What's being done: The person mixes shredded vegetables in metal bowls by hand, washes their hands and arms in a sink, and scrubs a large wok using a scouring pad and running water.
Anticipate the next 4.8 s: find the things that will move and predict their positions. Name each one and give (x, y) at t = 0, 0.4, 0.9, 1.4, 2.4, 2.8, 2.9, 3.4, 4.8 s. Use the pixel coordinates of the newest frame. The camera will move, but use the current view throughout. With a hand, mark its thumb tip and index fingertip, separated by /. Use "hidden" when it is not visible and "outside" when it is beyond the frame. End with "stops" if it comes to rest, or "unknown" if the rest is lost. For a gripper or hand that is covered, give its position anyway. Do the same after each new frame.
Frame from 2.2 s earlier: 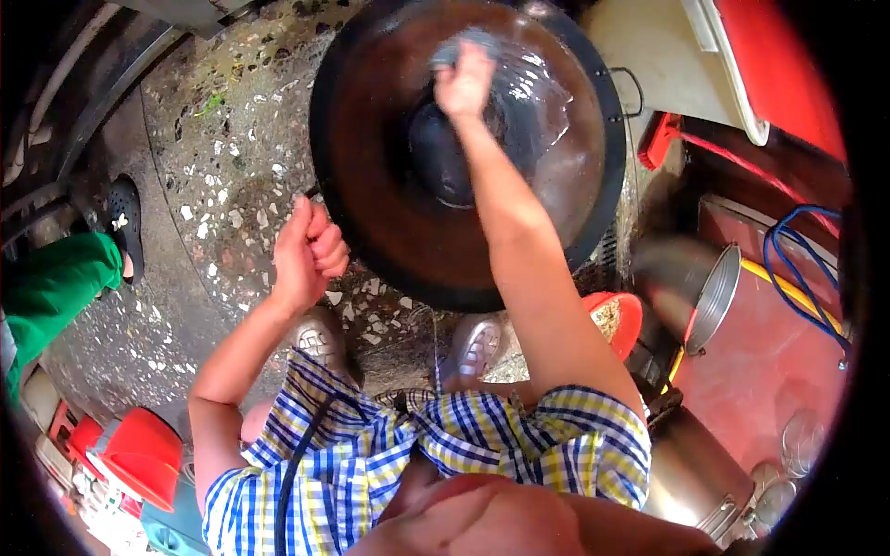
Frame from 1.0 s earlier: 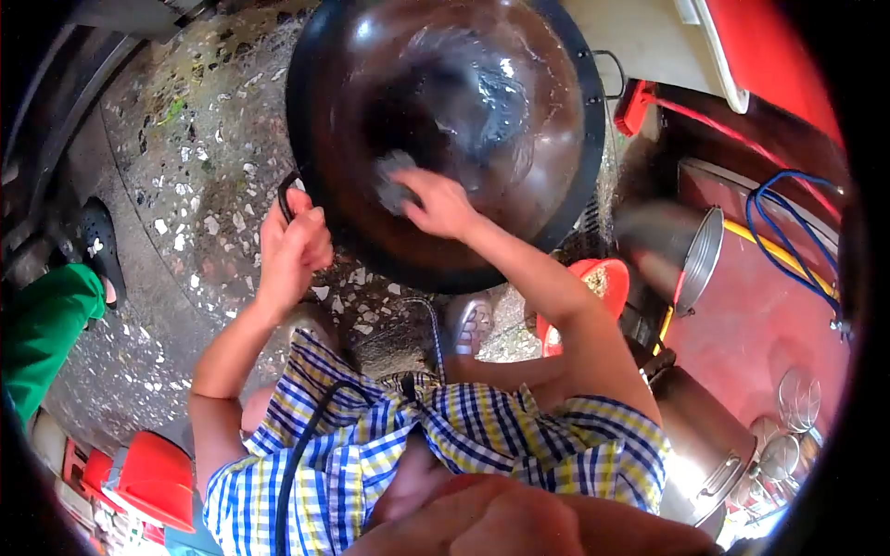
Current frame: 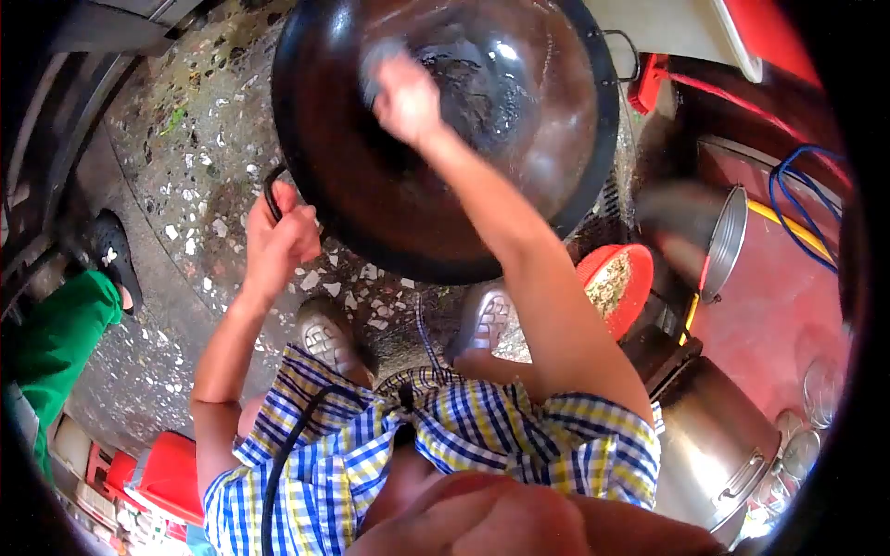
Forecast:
large black wok: (445, 120) (449, 116) (453, 101) (455, 112) (454, 111) (447, 120) (444, 119) (439, 117) (677, 76)
steel wool scouring pad: (381, 69) (467, 39) (589, 57) (427, 246) (509, 222) (538, 214) (549, 133) (430, 233) hidden
left hand: (309, 210)/(286, 212) (305, 214)/(285, 211) (297, 223)/(276, 218) (303, 223)/(281, 218) (299, 227)/(280, 214) (318, 243)/(296, 225) (324, 244)/(300, 221) (301, 257)/(269, 227) (659, 134)/(658, 147)
right hand: (400, 98)/(396, 75) (459, 66)/(459, 53) (579, 87)/(571, 64) (452, 259)/(424, 237) outside (540, 235)/(523, 208) (550, 165)/(538, 132) (457, 240)/(427, 218) unknown

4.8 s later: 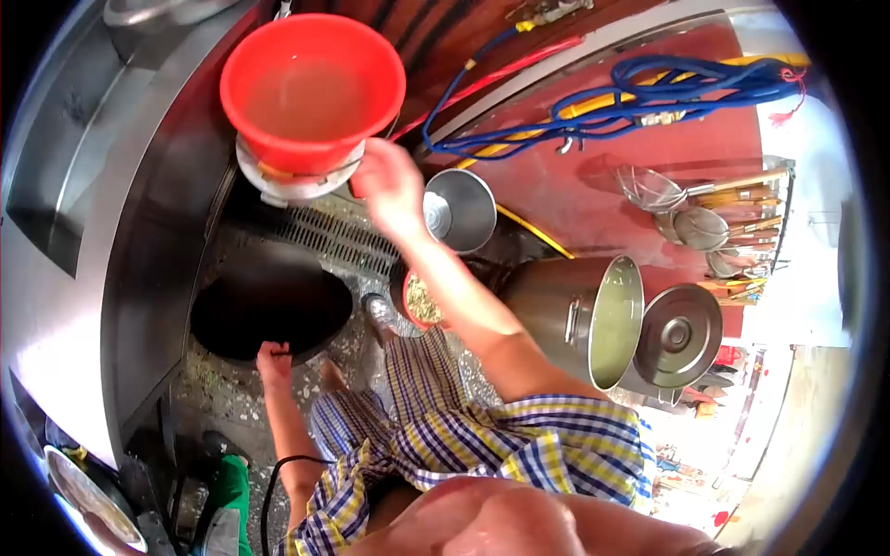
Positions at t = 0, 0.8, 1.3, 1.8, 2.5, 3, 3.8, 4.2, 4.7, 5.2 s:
large black wok: (273, 314) (269, 297) (277, 294) (287, 280) (285, 266) (290, 264) (373, 251) (403, 254) (414, 317) (496, 272)
spray nozzle with blue hose: (553, 11) outside (327, 266) (349, 259) (273, 267) (319, 285) (652, 25) outside (702, 25) (702, 25)
left hand: (270, 345)/(269, 351) (279, 344)/(281, 346) (293, 344)/(296, 342) (300, 331)/(302, 330) (304, 318)/(304, 319) (309, 318)/(307, 319) (325, 290)/(329, 302) (344, 309)/(348, 321) (364, 377)/(361, 388) (465, 277)/(445, 285)
right hand: (359, 165)/(370, 135) outside (355, 270)/(364, 264) (375, 261)/(384, 252) (300, 274)/(311, 268) (345, 289)/(352, 278) (589, 60)/(596, 61) outside (565, 219)/(561, 218) (598, 248)/(594, 249)

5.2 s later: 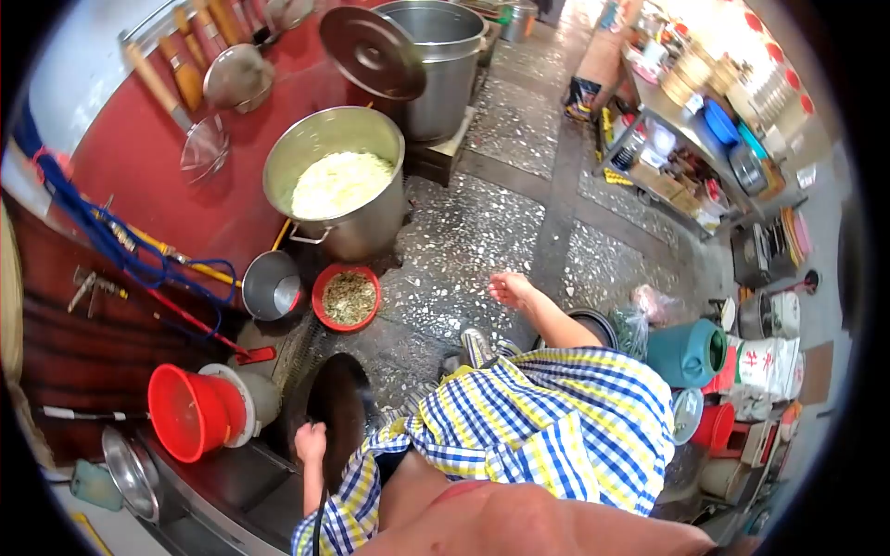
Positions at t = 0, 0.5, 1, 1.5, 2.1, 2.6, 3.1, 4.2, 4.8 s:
large black wok: (338, 414) (471, 236) (622, 92) (615, 65) (446, 11) (534, 33) (572, 129) stops
left hand: (320, 426)/(315, 430) (440, 232)/(423, 240) (655, 80)/(638, 76) (631, 46)/(620, 47) (371, 28)/(376, 34) (438, 33)/(446, 39) (478, 179)/(470, 177) (732, 222)/(729, 222) (714, 258)/(714, 257)
right hand: (493, 279)/(490, 282) (578, 295)/(575, 296) (620, 253)/(602, 254) (624, 235)/(611, 240) (581, 47)/(581, 53) (612, 24)/(596, 28) (614, 139)/(609, 137) (749, 288)/(746, 291) (724, 322)/(722, 323)

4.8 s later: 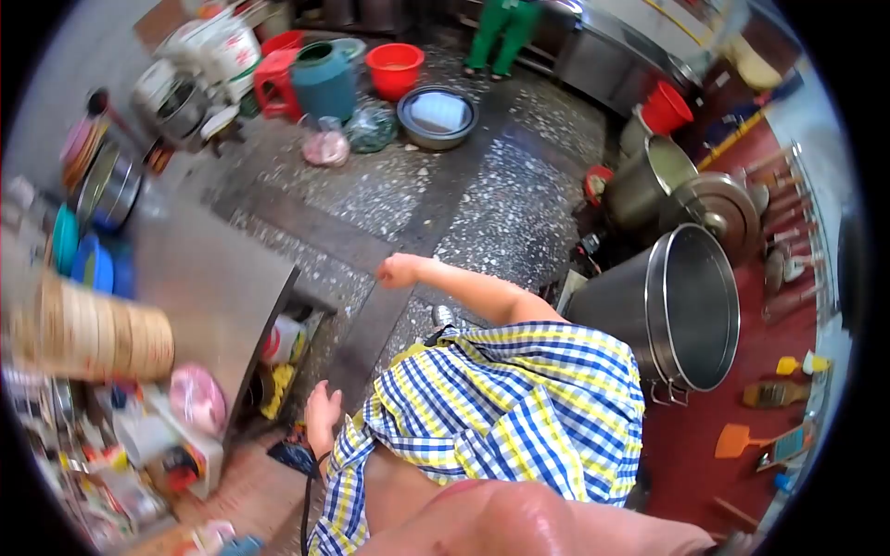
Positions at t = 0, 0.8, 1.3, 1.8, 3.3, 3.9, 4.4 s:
left hand: (337, 395)/(324, 384) (309, 421)/(295, 418) (332, 316)/(327, 300) (274, 354)/(268, 345) (362, 48)/(360, 55) (320, 135)/(311, 141) (330, 180)/(334, 174)
right hand: (385, 288)/(382, 282) (459, 252)/(461, 250) (489, 306)/(490, 313) (390, 217)/(386, 223) (351, 115)/(344, 126) (291, 182)/(281, 193) (334, 176)/(328, 180)

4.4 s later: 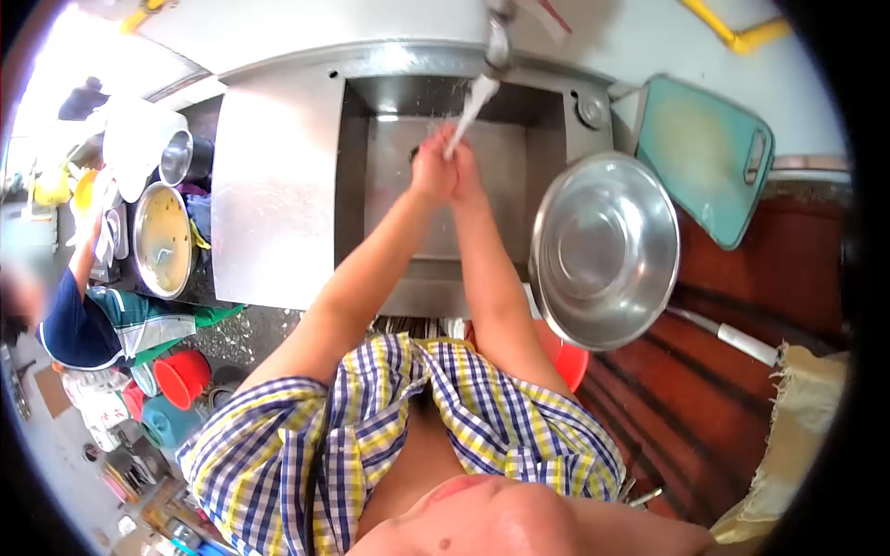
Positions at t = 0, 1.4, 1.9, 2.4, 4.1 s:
left hand: (442, 133)/(448, 128) (429, 245)/(435, 225) (475, 259)/(477, 248) (340, 340)/(327, 334) (260, 461)/(266, 467)
right hand: (448, 131)/(440, 132) (491, 224)/(491, 213) (521, 227)/(524, 219) (425, 207)/(430, 206) (200, 405)/(200, 405)

